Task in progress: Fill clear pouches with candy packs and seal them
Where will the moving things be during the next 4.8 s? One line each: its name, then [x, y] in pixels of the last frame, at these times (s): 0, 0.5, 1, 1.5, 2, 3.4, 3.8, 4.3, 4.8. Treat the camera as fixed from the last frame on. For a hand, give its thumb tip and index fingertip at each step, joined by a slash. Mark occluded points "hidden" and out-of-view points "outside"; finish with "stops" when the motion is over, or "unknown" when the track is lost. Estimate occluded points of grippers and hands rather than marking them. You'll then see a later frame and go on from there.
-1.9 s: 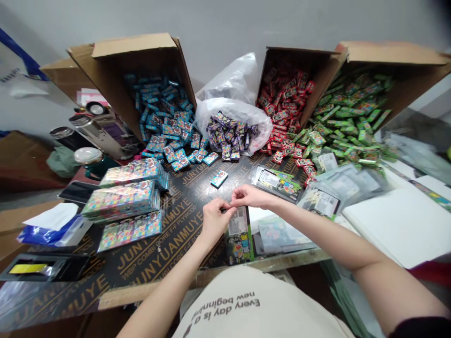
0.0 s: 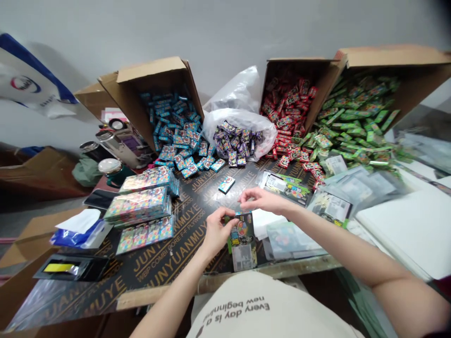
clear printed candy pouch: [242, 241] [239, 242] [210, 230] [144, 235] stops
clear printed candy pouch: [285, 187] [285, 187] [285, 187] [266, 194] [241, 203] [234, 225] [239, 217] [242, 235] [244, 236]
left hand: [236, 220]/[237, 217] [239, 217]/[233, 218] [206, 242]/[207, 227] [163, 243]/[164, 231] [216, 207]/[237, 211] [227, 215]/[222, 228] [237, 233]/[237, 223] [232, 208]/[232, 209] [235, 216]/[234, 214]
right hand: [241, 207]/[245, 206] [235, 213]/[240, 211] [267, 195]/[267, 187] unknown

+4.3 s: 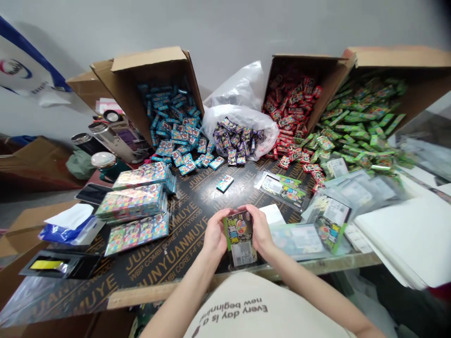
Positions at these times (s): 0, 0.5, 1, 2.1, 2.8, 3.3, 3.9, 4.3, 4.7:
clear printed candy pouch: [240, 238] [243, 241] [241, 244] [201, 220] [204, 217] [204, 227] [205, 230] [206, 228] [215, 224]
blue candy pack: [225, 183] [225, 183] [225, 183] [240, 206] hidden hidden hidden hidden hidden
purple candy pack: hidden hidden hidden [231, 156] [231, 156] [229, 166] [221, 210] [242, 203] [239, 217]
left hand: [230, 209]/[231, 210] [234, 218]/[233, 215] [234, 227]/[235, 226] [224, 230]/[217, 196] [227, 224]/[215, 189] [227, 238]/[221, 206] [225, 198]/[214, 186] [229, 225]/[219, 198] [223, 234]/[218, 199]
right hand: [250, 207]/[241, 210] [247, 213]/[243, 209] [252, 225]/[245, 220] [242, 217]/[234, 191] [237, 209]/[237, 186] [229, 175]/[227, 159] [237, 226]/[232, 200] [244, 217]/[238, 194] [242, 231]/[235, 199]

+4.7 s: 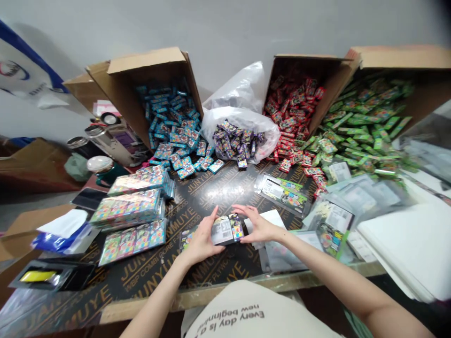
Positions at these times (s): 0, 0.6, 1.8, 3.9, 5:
clear printed candy pouch: [211, 235] [204, 237] [194, 242] [213, 233] [197, 251]
green candy pack: hidden hidden hidden [306, 144] [240, 232]
left hand: [220, 244]/[215, 207] [217, 240]/[218, 211] [223, 211]/[233, 214] [209, 241]/[214, 218] [233, 229]/[237, 224]
right hand: [241, 242]/[233, 208] [277, 167]/[279, 158] [231, 235]/[233, 194] [307, 154]/[309, 140] [237, 223]/[235, 199]

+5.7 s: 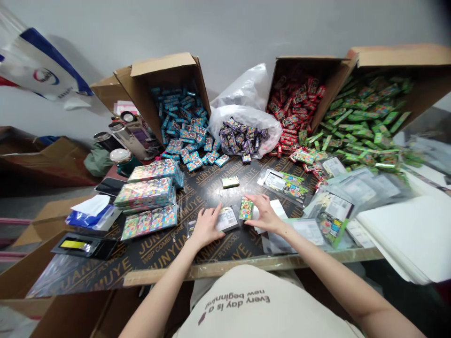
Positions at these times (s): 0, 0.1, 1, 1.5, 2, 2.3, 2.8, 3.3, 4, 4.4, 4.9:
clear printed candy pouch: [213, 223] [215, 224] [244, 229] stops
left hand: [225, 235]/[222, 203] [224, 235]/[222, 203] [231, 201]/[235, 204] [239, 201]/[236, 200] [243, 208]/[243, 208] [242, 206]/[240, 206] [240, 208]/[239, 209] [245, 209]/[250, 208] [240, 206]/[242, 208] [238, 208]/[241, 208] [243, 208]/[245, 205]
right hand: [247, 222]/[244, 197] [246, 222]/[243, 197] [248, 196]/[250, 190] [252, 198]/[250, 199] [255, 205]/[252, 206] [254, 205]/[252, 205] [256, 205]/[252, 206] [268, 199]/[267, 197] [265, 196]/[266, 197] [244, 204]/[246, 204] [243, 200]/[241, 195]

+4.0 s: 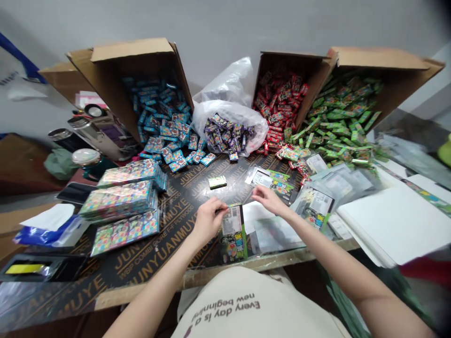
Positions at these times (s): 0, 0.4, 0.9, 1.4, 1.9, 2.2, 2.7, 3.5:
clear printed candy pouch: [233, 233] [233, 234] [233, 235] [199, 228] [215, 225] [222, 233] [225, 239] [222, 239]
left hand: [227, 209]/[229, 211] [225, 211]/[228, 211] [230, 212]/[231, 207] [215, 248]/[226, 223] [218, 206]/[220, 199] [217, 209]/[218, 205] [225, 216]/[224, 212] [215, 216]/[217, 217]
right hand: [253, 196]/[253, 197] [230, 208]/[233, 208] [230, 202]/[228, 196] [263, 200]/[263, 199] [264, 201]/[262, 203] [266, 199]/[262, 201] [229, 209]/[227, 197] [215, 213]/[222, 211]

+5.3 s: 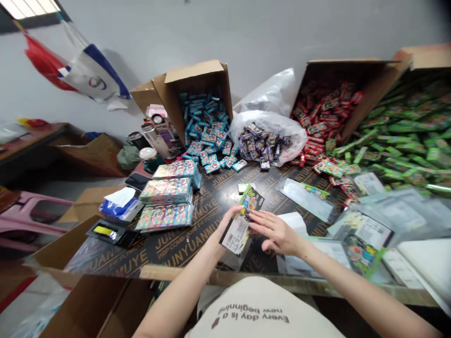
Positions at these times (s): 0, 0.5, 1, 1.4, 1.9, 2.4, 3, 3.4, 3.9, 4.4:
clear printed candy pouch: [240, 223] [242, 232] [252, 234] [256, 215] [261, 236] [262, 244] [261, 247] [233, 222] [229, 235] [229, 235]
blue candy pack: [240, 165] [240, 165] [240, 165] [240, 165] [240, 165] [240, 165] [240, 165] [240, 165] [232, 165] [246, 212]
left hand: [244, 207]/[258, 208] [254, 230]/[257, 212] [249, 219]/[248, 229] [250, 226]/[250, 219] [245, 208]/[251, 213] [254, 223]/[255, 220] [256, 234]/[257, 229] [211, 213]/[209, 211] [215, 207]/[219, 208] [246, 210]/[245, 207]
right hand: [259, 248]/[249, 228] [256, 231]/[254, 216] [254, 210]/[255, 213] [257, 231]/[253, 222] [277, 208]/[261, 210] [271, 221]/[267, 216] [272, 234]/[267, 223] [239, 188]/[238, 175] [232, 174]/[234, 160] [250, 226]/[249, 194]

